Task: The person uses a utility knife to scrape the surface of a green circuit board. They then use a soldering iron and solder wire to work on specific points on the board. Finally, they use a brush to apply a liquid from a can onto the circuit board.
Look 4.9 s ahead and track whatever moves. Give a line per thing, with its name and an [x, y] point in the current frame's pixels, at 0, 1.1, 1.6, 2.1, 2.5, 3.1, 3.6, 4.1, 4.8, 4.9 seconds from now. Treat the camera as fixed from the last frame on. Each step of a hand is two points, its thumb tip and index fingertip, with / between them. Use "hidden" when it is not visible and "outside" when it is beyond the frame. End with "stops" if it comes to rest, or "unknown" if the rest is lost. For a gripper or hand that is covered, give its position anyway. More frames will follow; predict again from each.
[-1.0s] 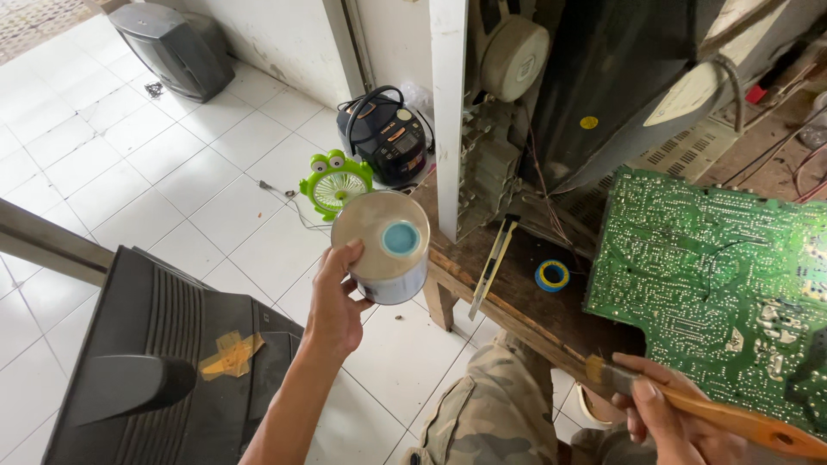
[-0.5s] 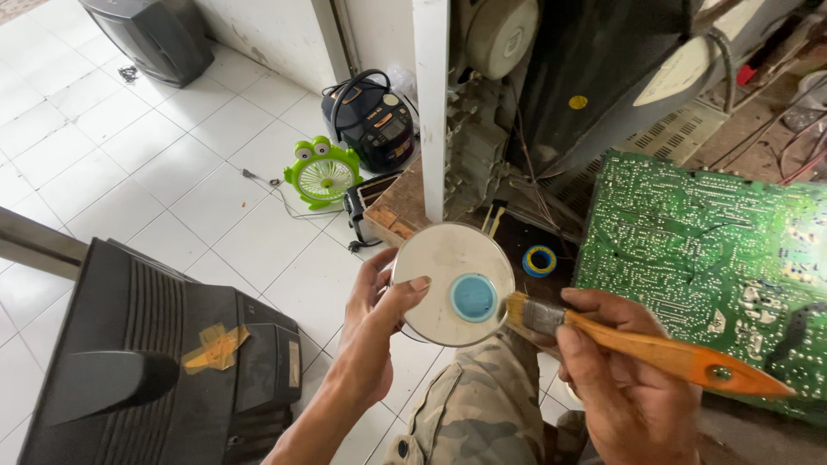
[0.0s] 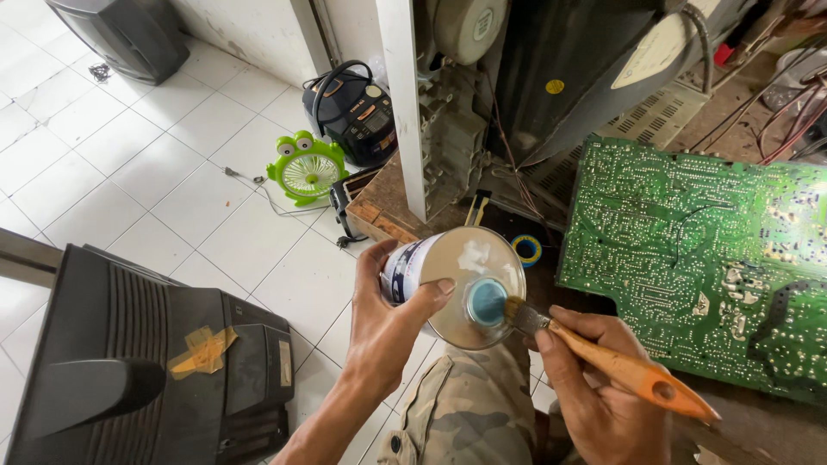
metal can with blue spout: [455, 287] [352, 269] [358, 180] [380, 166] stops
brush with orange handle: [605, 359] [724, 341] [788, 363] [791, 374] [765, 344] [653, 248] [618, 263] [629, 257] [671, 245] [662, 249]
left hand: [443, 292]/[401, 250] [311, 279]/[320, 274] [328, 177]/[326, 182] [331, 160]/[341, 161] [522, 287]/[490, 236] [594, 308]/[562, 234] [594, 305]/[564, 236] [594, 303]/[563, 232] [589, 312]/[564, 225] [591, 306]/[571, 226]
right hand: [549, 347]/[556, 323] [729, 342]/[707, 329] [803, 374]/[777, 356] [756, 357]/[741, 344] [710, 328]/[703, 313] [608, 255]/[605, 250] [588, 279]/[577, 277] [597, 272]/[589, 268] [623, 255]/[619, 249] [621, 253]/[616, 245]

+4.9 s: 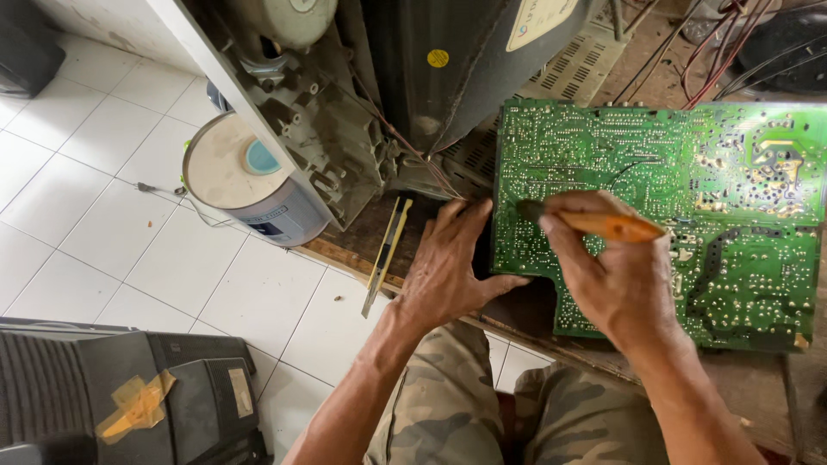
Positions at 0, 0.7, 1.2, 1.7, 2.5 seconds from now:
brush with orange handle: [591, 222] [557, 259] [557, 254] [593, 243] [566, 259]
left hand: [528, 292]/[497, 207] [531, 296]/[496, 213] [532, 296]/[497, 213] [505, 265]/[504, 208] [488, 245]/[493, 211]
right hand: [549, 234]/[543, 224] [532, 263]/[524, 256] [534, 256]/[525, 252] [550, 261]/[545, 255] [540, 269]/[534, 261]

